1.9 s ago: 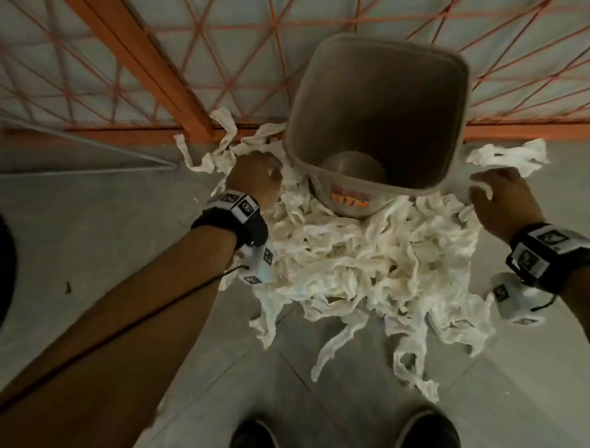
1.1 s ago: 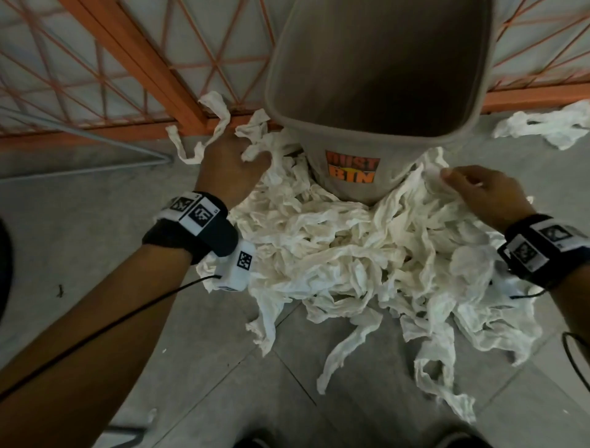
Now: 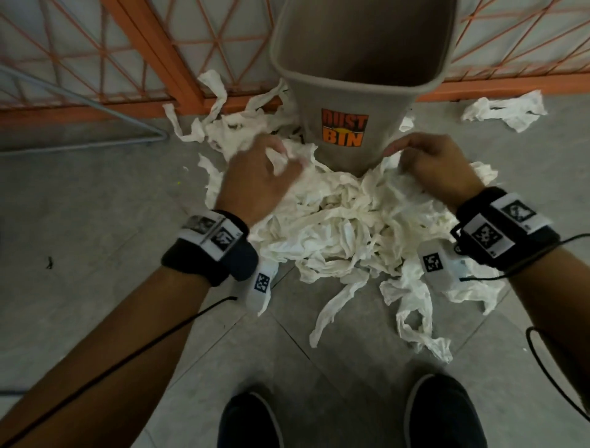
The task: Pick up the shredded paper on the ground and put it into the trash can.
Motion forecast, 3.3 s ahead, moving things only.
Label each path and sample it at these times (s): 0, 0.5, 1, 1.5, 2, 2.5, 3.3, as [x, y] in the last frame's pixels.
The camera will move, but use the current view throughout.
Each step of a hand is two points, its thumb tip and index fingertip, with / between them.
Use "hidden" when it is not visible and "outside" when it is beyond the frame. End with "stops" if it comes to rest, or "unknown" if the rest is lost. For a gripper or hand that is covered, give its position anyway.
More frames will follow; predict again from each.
bunch of white shredded paper: [318, 176] [305, 179] [348, 203] [334, 136] outside [407, 77] [407, 77]
white paper strip: [203, 115] [203, 115] [203, 115] [203, 115] hidden hidden [355, 79]
left hand: [302, 157]/[288, 151] [272, 157]/[269, 159] [320, 235]/[319, 221] [303, 111]/[323, 89] outside outside [350, 17]/[371, 2]
right hand: [406, 151]/[384, 150] [350, 206]/[348, 196] [366, 185]/[367, 175] [357, 97]/[362, 108] outside outside [374, 217]/[392, 182]

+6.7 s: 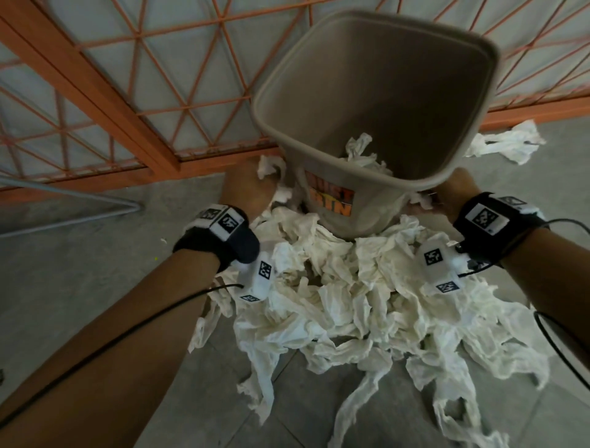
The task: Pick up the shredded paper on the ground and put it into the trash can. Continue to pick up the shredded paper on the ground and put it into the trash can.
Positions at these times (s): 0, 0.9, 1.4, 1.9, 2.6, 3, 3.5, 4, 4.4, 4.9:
bunch of white shredded paper: [332, 249] [315, 260] [349, 137] [358, 54] [341, 140] stops
crumpled white paper piece: [507, 142] [507, 142] [507, 142] [507, 142] [507, 142] [507, 142] [481, 133] [440, 201] [454, 261] hidden
bunch of white shredded paper: hidden hidden hidden hidden hidden hidden hidden hidden [328, 290] [344, 291]
left hand: [277, 168]/[280, 168] [288, 231]/[277, 225] [285, 23]/[319, 7] [345, 40]/outside [238, 157]/[237, 143] [286, 205]/[280, 186] [272, 194]/[282, 195] [301, 252]/[291, 229] [283, 234]/[307, 219] [316, 283]/[330, 272]
right hand: [424, 175]/[415, 179] [372, 243]/[391, 271] [412, 112]/[422, 107] outside [495, 86]/[486, 59] [454, 155]/[452, 137] [435, 172]/[444, 173] [432, 216]/[435, 206] [446, 242]/[445, 243] [373, 303]/[368, 270]

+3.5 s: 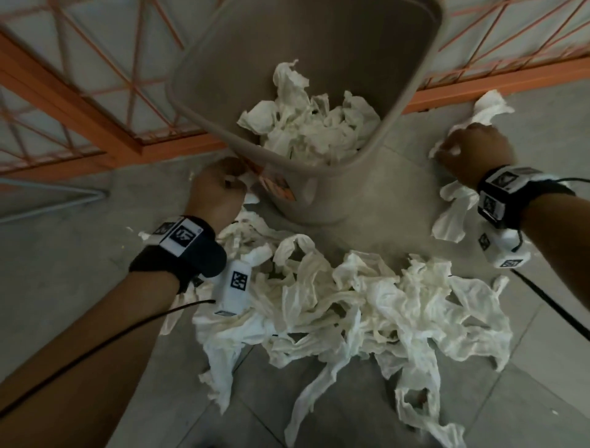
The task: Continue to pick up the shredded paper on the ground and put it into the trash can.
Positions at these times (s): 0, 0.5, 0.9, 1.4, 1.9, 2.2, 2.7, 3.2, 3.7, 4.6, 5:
crumpled white paper piece: [479, 117] [410, 220] [415, 314] hidden hidden hidden hidden hidden hidden hidden hidden
bunch of white shredded paper: hidden hidden [300, 291] [319, 291] [269, 277] [235, 244] [188, 142] outside [321, 54] [308, 107] [308, 107]
left hand: [240, 181]/[251, 182] [276, 244]/[267, 217] [249, 229]/[278, 212] [285, 284]/[302, 272] [242, 270]/[227, 241] [207, 249]/[193, 228] [36, 72]/[89, 62] unknown
right hand: [435, 151]/[446, 151] [426, 206]/[431, 192] [439, 236]/[437, 239] [350, 305]/[349, 266] [297, 269]/[297, 245] [281, 268]/[268, 237] [257, 147]/[299, 156] unknown

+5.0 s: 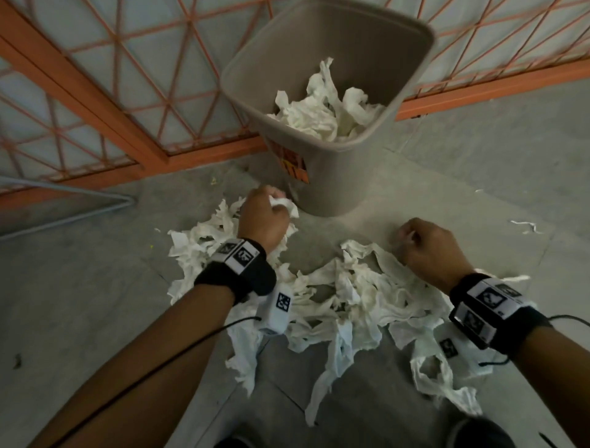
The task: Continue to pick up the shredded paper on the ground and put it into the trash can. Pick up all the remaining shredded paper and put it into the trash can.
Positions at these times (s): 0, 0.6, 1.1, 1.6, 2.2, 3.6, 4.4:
bunch of white shredded paper: [254, 236] [266, 255] [265, 274] [265, 249] [310, 98] [333, 99] [326, 98]
left hand: [280, 204]/[282, 196] [245, 194]/[246, 191] [250, 246]/[244, 234] [230, 218]/[235, 198] [330, 39]/outside [331, 54]/[338, 40] [216, 161]/[229, 154]
right hand: [407, 240]/[399, 240] [361, 263]/[363, 258] [318, 311]/[309, 268] [324, 248]/[323, 260] outside [382, 40]/[341, 44] [349, 264]/[341, 254]

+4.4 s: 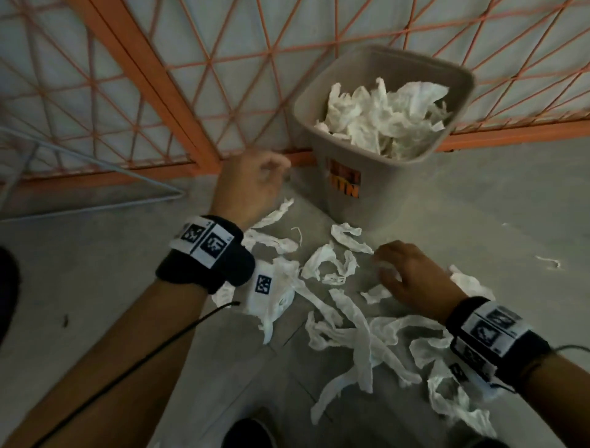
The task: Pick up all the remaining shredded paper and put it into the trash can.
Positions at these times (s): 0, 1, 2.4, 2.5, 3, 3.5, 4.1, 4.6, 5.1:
handful of white paper strips: [263, 240] [232, 238] [349, 333] [348, 310] [342, 245] [369, 340] [449, 367] [417, 344] [421, 328]
handful of white paper strips: [332, 259] [313, 259] [396, 312] [397, 302] [437, 281] [432, 294] [482, 287] [494, 311] [475, 320]
left hand: [282, 165]/[292, 161] [224, 229]/[236, 233] [335, 340]/[331, 330] [328, 316]/[329, 307] [316, 257]/[309, 246] [372, 361]/[353, 335] [433, 384]/[454, 345] [400, 348]/[387, 333] [406, 345]/[406, 316]
right hand: [379, 272]/[371, 263] [320, 251]/[305, 253] [402, 324]/[399, 297] [408, 314]/[409, 299] [432, 290]/[433, 279] [433, 300]/[435, 299] [464, 275]/[467, 257] [485, 293]/[486, 277] [488, 330]/[481, 309]

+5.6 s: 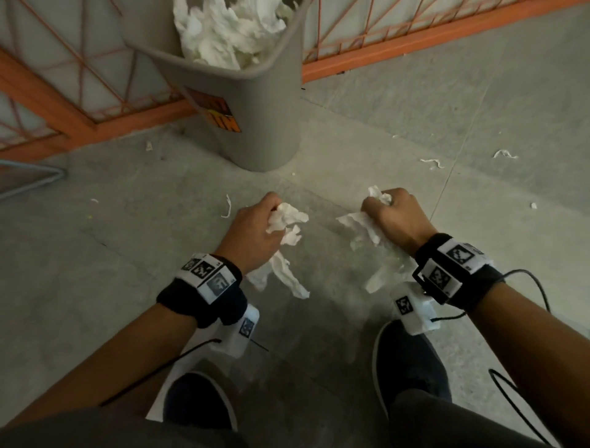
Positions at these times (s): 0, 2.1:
handful of white paper strips: [369, 217] [225, 11]
left hand: [280, 225]/[279, 217] [220, 51]/[227, 58]
right hand: [367, 202]/[373, 225] [235, 61]/[239, 51]

